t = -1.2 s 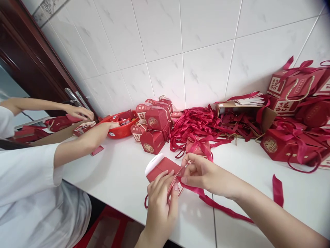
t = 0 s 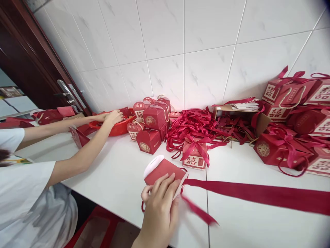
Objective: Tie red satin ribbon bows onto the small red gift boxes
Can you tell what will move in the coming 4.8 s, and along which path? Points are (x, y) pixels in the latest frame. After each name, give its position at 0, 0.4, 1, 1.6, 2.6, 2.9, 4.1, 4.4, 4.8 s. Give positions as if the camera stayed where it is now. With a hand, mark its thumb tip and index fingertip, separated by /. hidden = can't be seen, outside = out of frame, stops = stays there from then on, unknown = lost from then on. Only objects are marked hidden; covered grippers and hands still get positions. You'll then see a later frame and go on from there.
red gift box with rope handles: (166, 179) (181, 190) (195, 212) (199, 218) (197, 216) (191, 213) (196, 212) stops
red satin ribbon: hidden hidden (213, 199) (212, 202) (197, 198) (192, 193) (196, 195) stops
left hand: (172, 195)/(181, 182) (199, 220)/(197, 195) (173, 193)/(168, 185) (173, 185)/(175, 199) (176, 188)/(177, 195) (176, 189)/(169, 199) (163, 201)/(164, 205) (169, 206)/(171, 199) (162, 193)/(161, 187)

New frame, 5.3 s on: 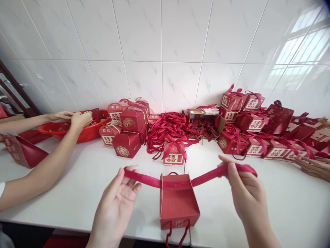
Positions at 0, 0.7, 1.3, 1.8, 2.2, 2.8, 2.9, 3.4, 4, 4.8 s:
red gift box with rope handles: (179, 203) (181, 210) (178, 209) (178, 209) (178, 209) (179, 198) stops
red satin ribbon: (177, 185) (178, 185) (177, 185) (178, 166) (173, 152) (179, 181) (177, 182) (177, 183) (177, 184) (186, 176)
left hand: (126, 174)/(128, 170) (165, 119)/(174, 124) (157, 115)/(169, 120) (188, 149)/(177, 115) (168, 143)/(175, 137) (125, 186)/(125, 179) (128, 195)/(130, 191) (166, 186)/(162, 181) (167, 186)/(150, 197) (176, 170)/(174, 157)
right hand: (226, 167)/(219, 163) (201, 127)/(195, 127) (202, 128)/(200, 127) (189, 147)/(179, 153) (191, 153)/(176, 155) (228, 182)/(227, 188) (227, 188)/(227, 196) (194, 179)/(191, 182) (194, 178)/(204, 193) (196, 185)/(190, 188)

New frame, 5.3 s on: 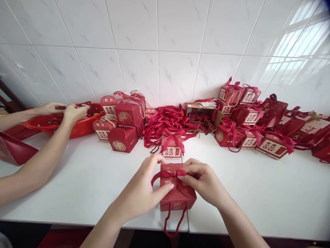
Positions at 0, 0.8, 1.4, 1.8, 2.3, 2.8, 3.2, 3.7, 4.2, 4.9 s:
red gift box with rope handles: (177, 189) (175, 189) (175, 190) (177, 189) (176, 188) (177, 187) (177, 189) (178, 193) (177, 195) (178, 192)
red satin ribbon: (174, 174) (172, 171) (186, 163) (178, 168) (176, 171) (178, 167) (178, 168) (184, 183) (181, 183) (181, 183)
left hand: (169, 179)/(166, 165) (169, 171)/(166, 188) (183, 155)/(189, 149) (173, 172)/(172, 178) (169, 174)/(170, 177) (175, 166)/(174, 159) (179, 174)/(178, 176) (179, 175)/(181, 178) (175, 176)/(178, 180) (173, 178)/(172, 175)
right hand: (180, 175)/(174, 177) (177, 174)/(169, 171) (177, 168)/(192, 184) (180, 167)/(190, 168) (179, 176)/(175, 175) (180, 171)/(176, 179) (183, 173)/(178, 173) (192, 201)/(187, 190) (185, 175)/(182, 176) (187, 182)/(173, 187)

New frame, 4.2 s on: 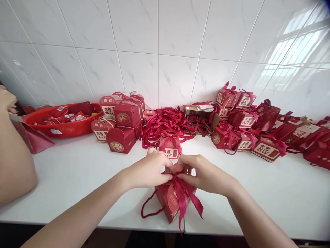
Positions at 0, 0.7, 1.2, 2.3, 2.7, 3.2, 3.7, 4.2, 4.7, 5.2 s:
red gift box with rope handles: (174, 196) (175, 193) (173, 193) (176, 190) (177, 191) (177, 190) (178, 191) (178, 189) (177, 191) (177, 193)
red satin ribbon: (178, 183) (177, 184) (177, 183) (178, 177) (180, 177) (179, 176) (179, 176) (179, 175) (181, 178) (180, 180)
left hand: (172, 177)/(175, 181) (170, 178)/(169, 176) (175, 175)/(167, 182) (179, 170)/(175, 176) (181, 168)/(178, 175) (181, 177)/(177, 175) (180, 169)/(176, 176) (179, 174)/(178, 172) (180, 176)/(177, 179) (179, 182)/(178, 176)
right hand: (182, 176)/(179, 177) (184, 182)/(170, 187) (185, 180)/(170, 188) (184, 175)/(181, 162) (187, 166)/(186, 165) (189, 166)/(190, 167) (187, 163)/(189, 172) (192, 161)/(194, 171) (187, 169)/(199, 179) (188, 171)/(197, 182)

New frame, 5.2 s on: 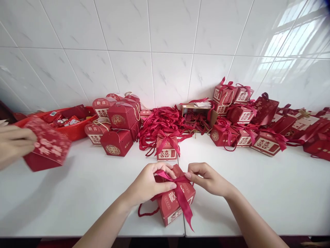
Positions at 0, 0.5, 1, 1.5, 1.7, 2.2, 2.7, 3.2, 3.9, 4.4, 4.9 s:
red gift box with rope handles: (175, 196) (175, 197) (199, 163) (189, 145) (187, 146) (183, 161) (188, 182) (191, 184) (191, 173) stops
red satin ribbon: (177, 182) (177, 183) (201, 152) (190, 136) (188, 137) (183, 150) (189, 171) (191, 175) (187, 173) stops
red gift box with satin bow: (167, 148) (167, 148) (167, 148) (166, 146) (168, 147) (158, 162) (155, 184) (155, 186) (156, 180) stops
red floral tent-shaped gift box: (46, 145) (46, 145) (46, 145) (46, 145) (46, 145) (46, 145) (46, 145) (46, 145) (119, 150) (167, 131) (167, 130)
left hand: (176, 185)/(175, 179) (175, 185)/(171, 184) (161, 158)/(157, 146) (167, 158)/(158, 136) (168, 158)/(160, 138) (157, 175)/(156, 148) (153, 203)/(153, 162) (154, 209)/(154, 164) (106, 146)/(86, 135) (160, 132)/(159, 132) (162, 135)/(161, 135)
right hand: (186, 173)/(196, 183) (187, 181)/(188, 177) (208, 173)/(204, 134) (197, 151)/(191, 130) (197, 151)/(189, 130) (198, 168)/(184, 141) (207, 192)/(198, 170) (212, 192)/(189, 153) (206, 117)/(201, 117) (200, 128)/(197, 127) (197, 124)/(197, 122)

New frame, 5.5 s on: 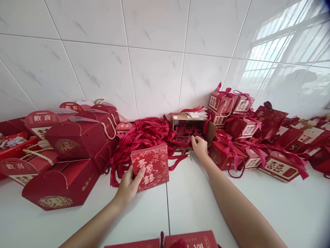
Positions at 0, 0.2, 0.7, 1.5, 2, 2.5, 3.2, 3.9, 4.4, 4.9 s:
red floral tent-shaped gift box: (150, 167) (151, 167) (151, 169) (141, 184) (134, 192) (129, 196) (126, 194) (137, 201) (142, 193) (149, 175)
gold ribbon: (189, 149) (187, 151) (194, 140) (150, 197) (141, 152) (155, 176) outside (145, 207) (137, 220) (156, 225)
left hand: (144, 168)/(145, 163) (145, 168)/(146, 164) (140, 170)/(143, 164) (149, 206)/(152, 188) (130, 170)/(136, 167) (141, 209)/(149, 209) (131, 234)/(139, 244) (137, 193)/(135, 215) (151, 191)/(145, 218) (145, 159)/(144, 155)
right hand: (193, 137)/(191, 144) (182, 150)/(187, 152) (189, 137)/(197, 141) (165, 195)/(146, 200) (177, 157)/(165, 135) (174, 180)/(181, 172) unknown

